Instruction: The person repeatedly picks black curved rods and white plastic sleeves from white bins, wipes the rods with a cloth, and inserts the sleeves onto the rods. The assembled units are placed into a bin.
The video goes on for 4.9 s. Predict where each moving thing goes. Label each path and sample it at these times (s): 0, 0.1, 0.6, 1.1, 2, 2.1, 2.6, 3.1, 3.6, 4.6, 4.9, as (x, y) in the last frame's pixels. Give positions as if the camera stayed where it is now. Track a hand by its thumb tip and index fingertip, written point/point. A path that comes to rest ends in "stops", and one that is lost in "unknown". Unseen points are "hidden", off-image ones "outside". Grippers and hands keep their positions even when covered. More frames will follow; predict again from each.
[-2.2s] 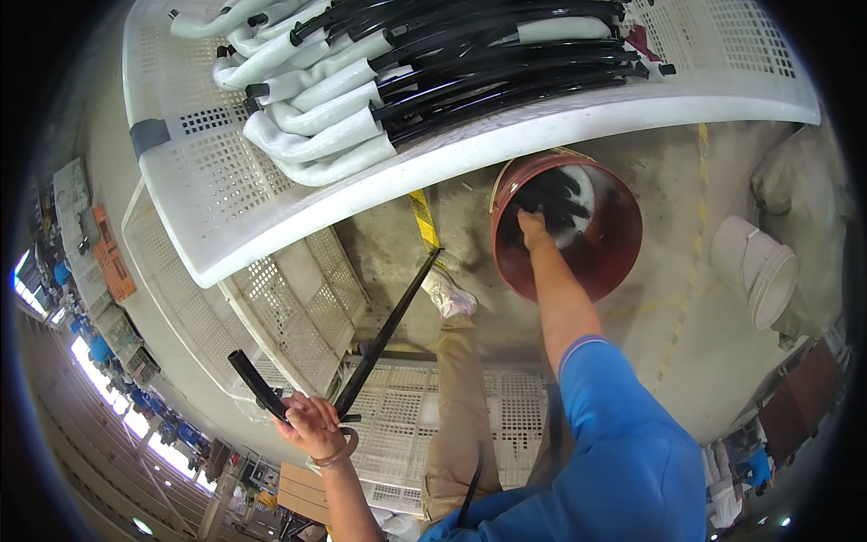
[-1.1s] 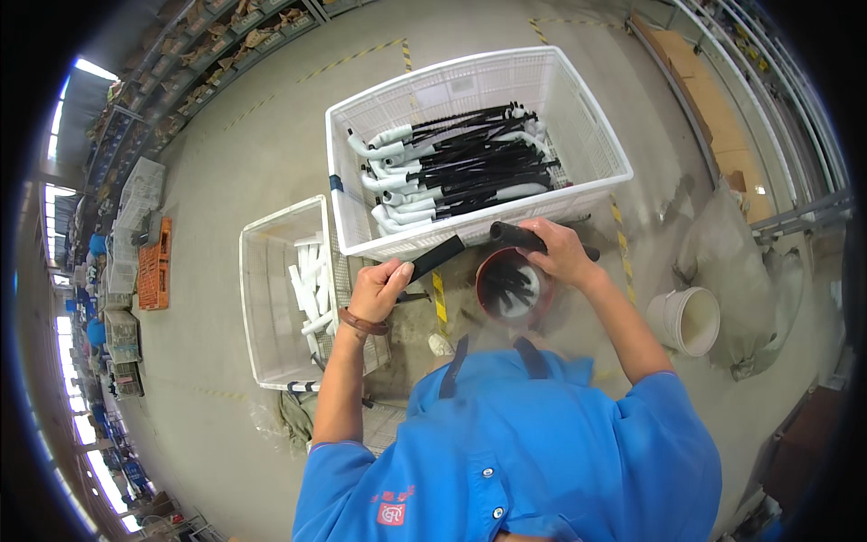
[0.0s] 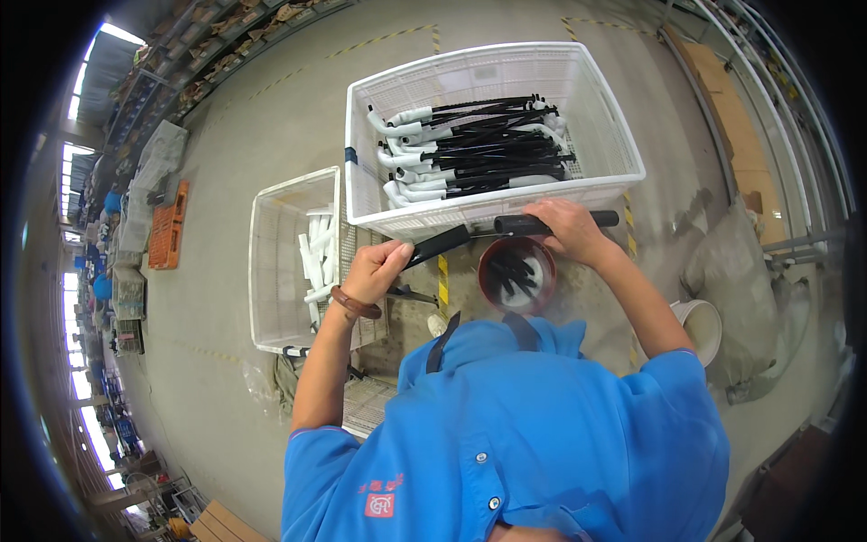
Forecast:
black curved rod: (433, 245) (429, 246) (441, 252) (473, 269) (362, 263) (332, 252) (282, 306) (312, 377) (317, 348) (395, 390) (374, 383)
black foam grip tube: (553, 222) (558, 225) (550, 238) (555, 260) (427, 225) (422, 186) (277, 205) (260, 277) (268, 291) (394, 393) (376, 393)
white foam sleeve: hidden hidden hidden hidden hidden hidden hidden hidden hidden (387, 311) (395, 295)
left hand: (405, 245)/(392, 269) (400, 247)/(388, 271) (415, 251)/(403, 273) (448, 271)/(434, 286) (362, 305)/(358, 278) (336, 322)/(337, 314) (313, 344)/(315, 347) (299, 325)/(305, 328) (312, 319)/(314, 328) (391, 379)/(405, 384) (370, 377)/(384, 381)
right hand: (540, 237)/(530, 211) (545, 240)/(534, 214) (537, 249)/(524, 225) (533, 264)/(522, 264) (421, 254)/(417, 229) (403, 216)/(407, 198) (274, 245)/(284, 229) (288, 322)/(283, 326) (280, 289)/(273, 277) (365, 306)/(363, 310) (370, 291)/(369, 292)

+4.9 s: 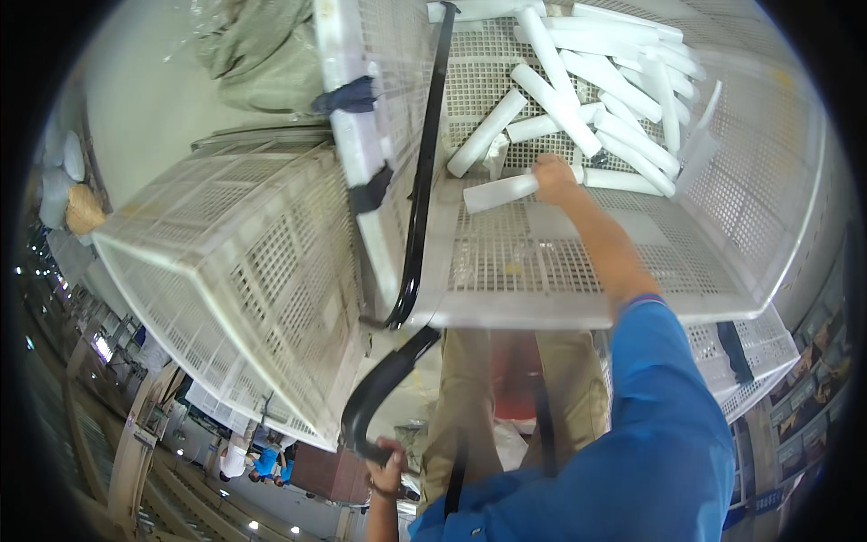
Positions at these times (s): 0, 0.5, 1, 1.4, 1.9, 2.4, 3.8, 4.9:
black curved rod: (393, 463) (344, 381) (366, 296) (354, 376) (395, 383) outside hidden (600, 450)
black foam grip tube: (363, 404) (321, 395) (401, 499) hidden hidden hidden hidden hidden
white foam sleeve: (522, 187) (599, 194) (571, 156) (744, 243) (644, 310) hidden (635, 386) (635, 386)
black curved rod: (425, 163) (425, 163) (425, 163) (425, 163) (425, 163) (425, 163) (419, 158) outside
left hand: (398, 452)/(397, 450) (363, 488)/(367, 483) (425, 514)/(404, 497) outside outside unknown
right hand: (540, 186)/(536, 171) (702, 316)/(677, 257) outside unknown

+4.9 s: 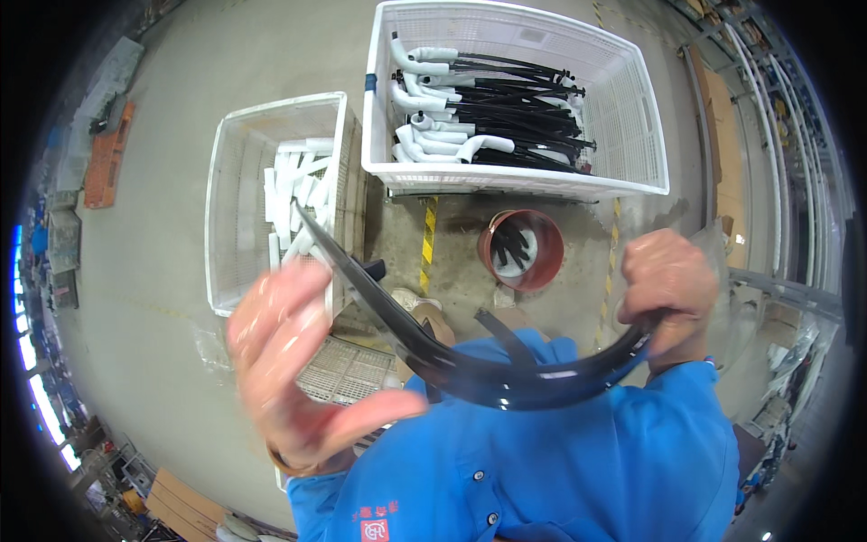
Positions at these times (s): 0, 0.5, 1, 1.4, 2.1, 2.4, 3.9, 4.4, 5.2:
black curved rod: (440, 363) (428, 250) (413, 304) (418, 295) (496, 235) (527, 241) (553, 292) (560, 291) (335, 420)
black foam grip tube: hidden hidden (506, 255) (508, 270) (596, 256) (643, 261) (642, 293) (663, 221) (281, 298)
left hand: (436, 401)/(346, 310) (441, 256)/(431, 254) (393, 289)/(390, 300) (399, 277)/(395, 286) (499, 242)/(488, 257) (555, 261)/(532, 280) (589, 298)/(572, 298) (586, 407)/(573, 368) (321, 363)/(328, 360)
right hand: (614, 368)/(621, 315) (539, 236)/(542, 209) (501, 243)/(500, 253) (509, 257)/(507, 262) (598, 274)/(604, 256) (642, 273)/(651, 253) (599, 315)/(603, 297) (642, 239)/(654, 222) (283, 297)/(270, 305)

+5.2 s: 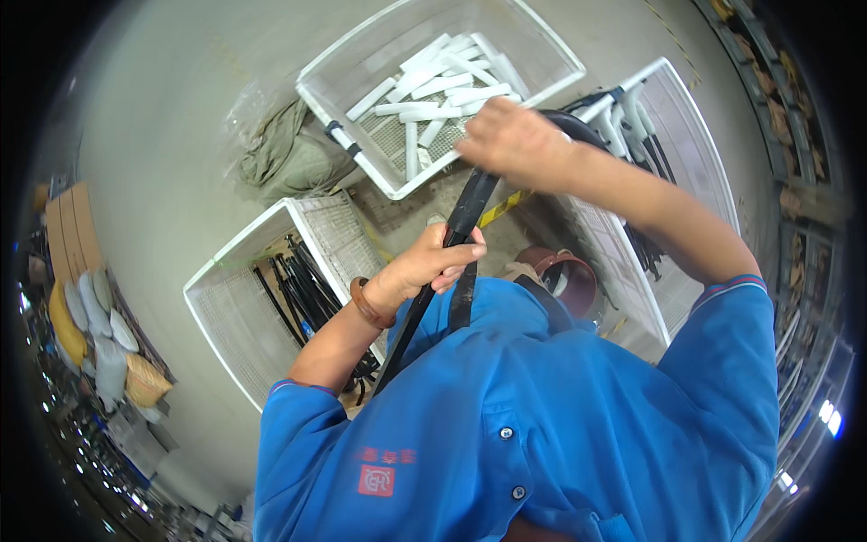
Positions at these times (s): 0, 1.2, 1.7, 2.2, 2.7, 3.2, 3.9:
black curved rod: (420, 305) (395, 242) (382, 230) (376, 208) (413, 220) (474, 213) (564, 227)
black foam grip tube: (494, 160) (379, 212) (358, 187) (357, 113) (429, 103) (508, 34) (592, 141)
white foam sleeve: hidden (442, 114) (418, 104) (472, 66) (520, 62) (669, 57) (667, 69)
left hand: (481, 249)/(477, 250) (378, 232)/(403, 240) (361, 216)/(384, 224) (363, 171)/(380, 182) (433, 177)/(425, 182) (510, 156)/(494, 157) (615, 176)/(596, 175)
right hand: (493, 160)/(477, 152) (448, 121)/(449, 104) (420, 118)/(411, 120) (464, 67)/(450, 65) (492, 51)/(476, 55) (654, 66)/(685, 32) (684, 79)/(690, 49)

